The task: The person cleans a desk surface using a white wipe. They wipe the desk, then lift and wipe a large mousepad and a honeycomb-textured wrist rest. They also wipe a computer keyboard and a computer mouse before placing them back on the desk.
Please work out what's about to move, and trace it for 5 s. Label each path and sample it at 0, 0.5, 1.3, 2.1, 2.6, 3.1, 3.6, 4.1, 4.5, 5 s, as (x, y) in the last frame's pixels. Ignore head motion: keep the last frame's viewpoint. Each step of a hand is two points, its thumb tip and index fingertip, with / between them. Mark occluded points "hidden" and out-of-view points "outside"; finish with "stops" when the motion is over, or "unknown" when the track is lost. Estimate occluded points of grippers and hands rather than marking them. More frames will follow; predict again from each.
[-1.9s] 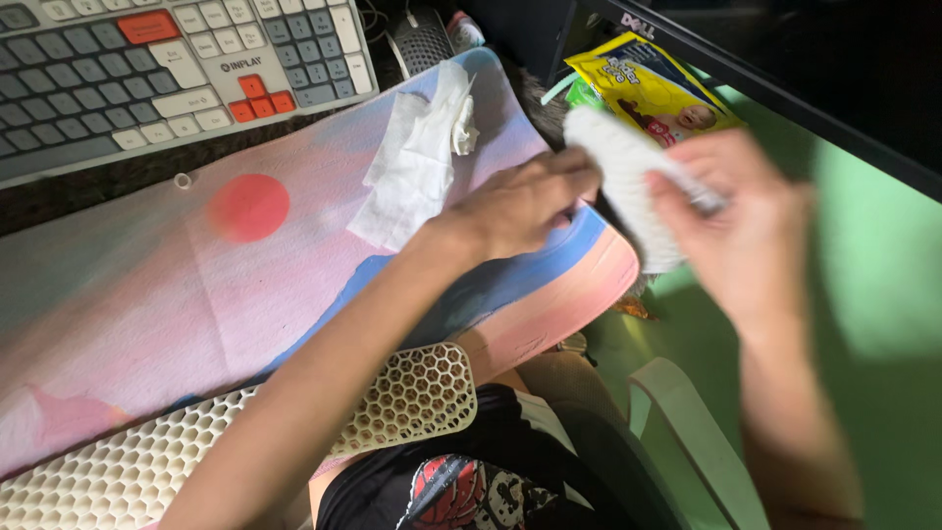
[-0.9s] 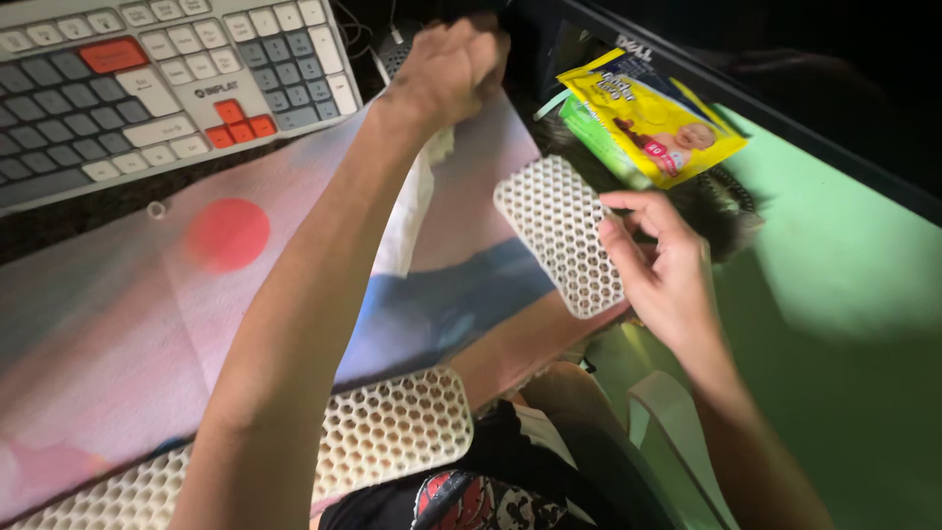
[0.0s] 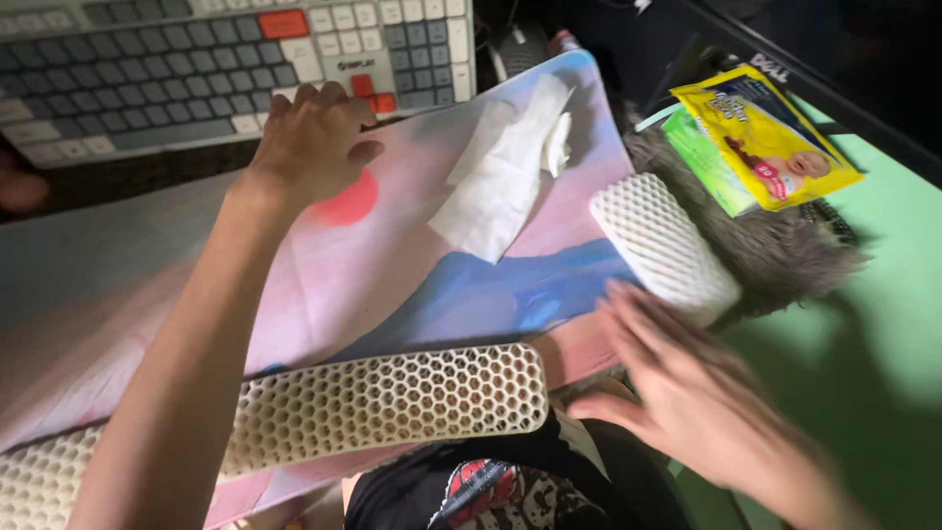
large white wipe: (500, 180) (500, 180) (520, 185) (673, 106) (714, 81) (745, 97) (756, 95) (776, 117) stops
grey and white computer mouse: (518, 52) (518, 52) (518, 52) (518, 52) (518, 52) (518, 52) (518, 52) (518, 52) (513, 34) (506, 11)
left hand: (375, 151)/(370, 126) (356, 132)/(351, 116) (535, 145)/(515, 127) (541, 104)/(539, 100) (532, 178)/(520, 170) (532, 184)/(517, 180) (535, 197)/(520, 190) (529, 192)/(519, 176) (527, 196)/(524, 153) (547, 197)/(527, 146)
right hand: (572, 403)/(605, 294) (623, 382)/(604, 328) (552, 132)/(543, 101) (711, 156)/(681, 103) (737, 146)/(740, 126) (681, 196)/(726, 119) (669, 170)/(750, 113) (562, 70)/(568, 49) (495, 58)/outside (494, 49)/outside

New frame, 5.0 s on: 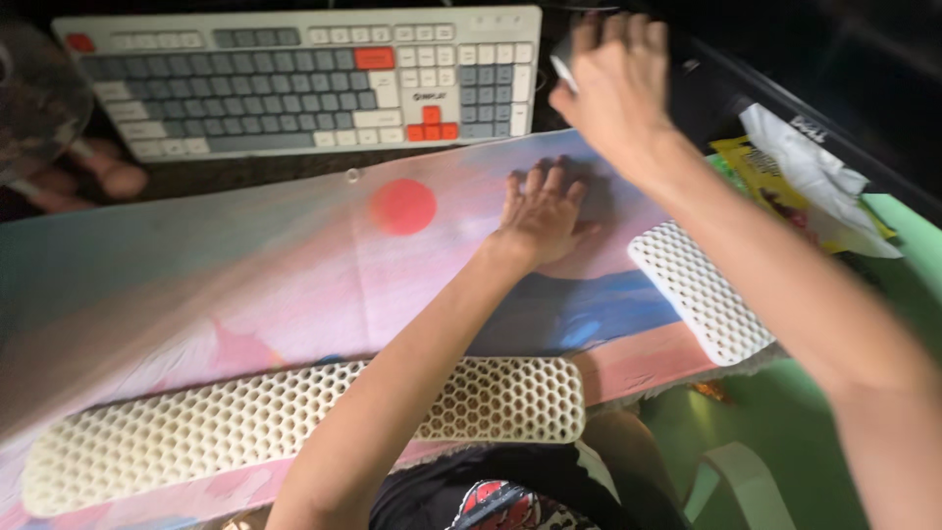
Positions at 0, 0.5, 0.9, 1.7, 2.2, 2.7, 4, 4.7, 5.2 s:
large white wipe: (814, 180) (814, 180) (814, 180) (828, 151) (825, 161) (771, 135) (661, 164) (590, 218) (429, 230)
small white wipe: hidden hidden hidden hidden hidden hidden (767, 170) (825, 182) (825, 182)
grey and white computer mouse: (571, 62) (614, 182) (629, 171) stops
yellow baby wipes packet: (773, 194) (773, 194) (773, 194) (833, 190) (826, 228) (796, 192) hidden (770, 159) (770, 159)
left hand: (597, 231)/(580, 183) (369, 168)/(375, 172) (438, 159)/(443, 161) (760, 192)/(782, 162) (803, 190)/(803, 126) (756, 157)/(766, 133) (678, 164)/(677, 159) (591, 225)/(606, 211) (370, 205)/(399, 194)
right hand: (561, 95)/(595, 24) (572, 176)/(593, 121) (529, 234)/(531, 201) (827, 224)/(838, 183) (796, 234)/(826, 190) (808, 183)/(817, 151) (802, 177)/(794, 178) (686, 249)/(699, 201) (473, 167)/(441, 171)

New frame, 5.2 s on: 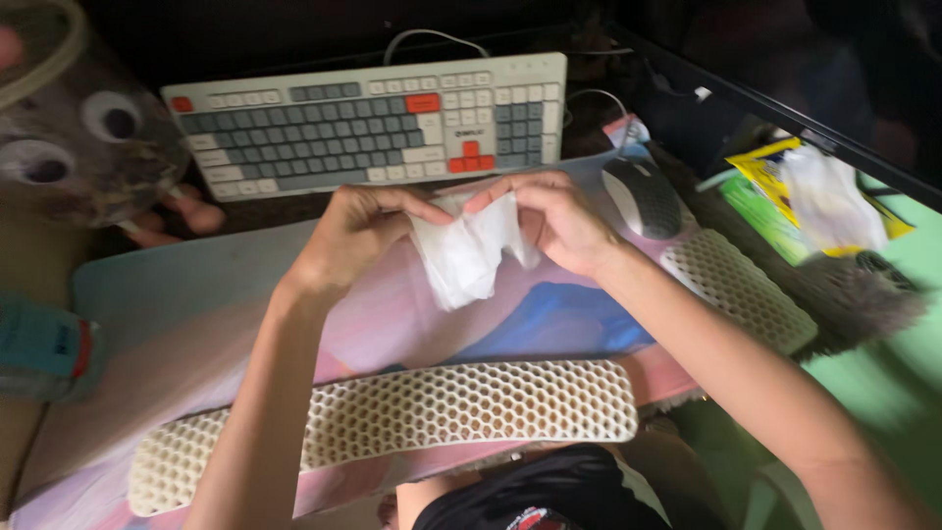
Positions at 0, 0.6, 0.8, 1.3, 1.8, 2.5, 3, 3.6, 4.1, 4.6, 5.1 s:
large white wipe: (468, 247) (587, 106) (585, 95) (579, 68) (573, 41) (565, 21) (416, 92) (47, 291) (423, 98) (301, 164) (495, 90)
white, grey and orange keyboard: (368, 130) (411, 124) (413, 124) (417, 128) (424, 131) (388, 187) (333, 227) (346, 219) (332, 231) (338, 231) (318, 234)
left hand: (420, 225)/(445, 215) (272, 159)/(201, 158) (256, 153)/(197, 163) (248, 145)/(212, 159) (252, 163)/(218, 165) (120, 246)/(167, 210) outside/(9, 312) outside/(51, 313) outside/(56, 317) outside/(67, 341) outside/(58, 327)
right hand: (509, 191)/(480, 196) (585, 70)/(587, 84) (585, 64)/(568, 73) (607, 61)/(573, 62) (627, 50)/(592, 49) (565, 76)/(552, 39) (417, 134)/(409, 135) (81, 356)/(51, 362) (423, 132)/(416, 132) (325, 193)/(327, 185) (502, 117)/(500, 109)

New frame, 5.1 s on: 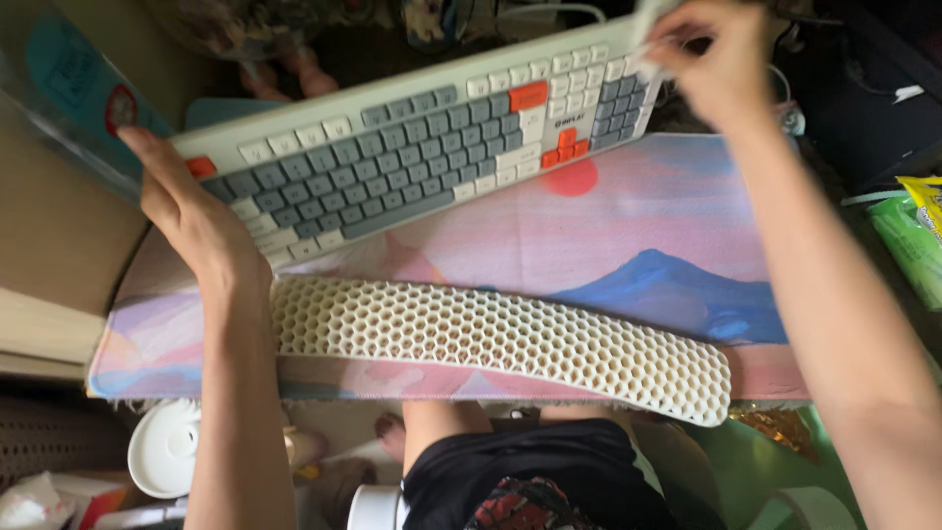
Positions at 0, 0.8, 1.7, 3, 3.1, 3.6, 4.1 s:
large white wipe: (651, 29) (639, 30) (388, 132) hidden hidden (477, 84) hidden
white, grey and orange keyboard: (419, 147) (433, 144) (460, 131) (462, 126) (462, 124) (441, 128) (433, 147)
left hand: (145, 136)/(214, 153) (144, 135)/(218, 143) (164, 134)/(226, 118) (165, 129)/(236, 132) (166, 130)/(237, 141) (149, 129)/(224, 122) (229, 267)/(205, 140)
right hand: (647, 61)/(649, 51) (636, 66)/(627, 64) (287, 187)/(283, 169) (269, 164)/(260, 158) (263, 174)/(255, 164) (473, 119)/(472, 122) (490, 189)/(471, 177)

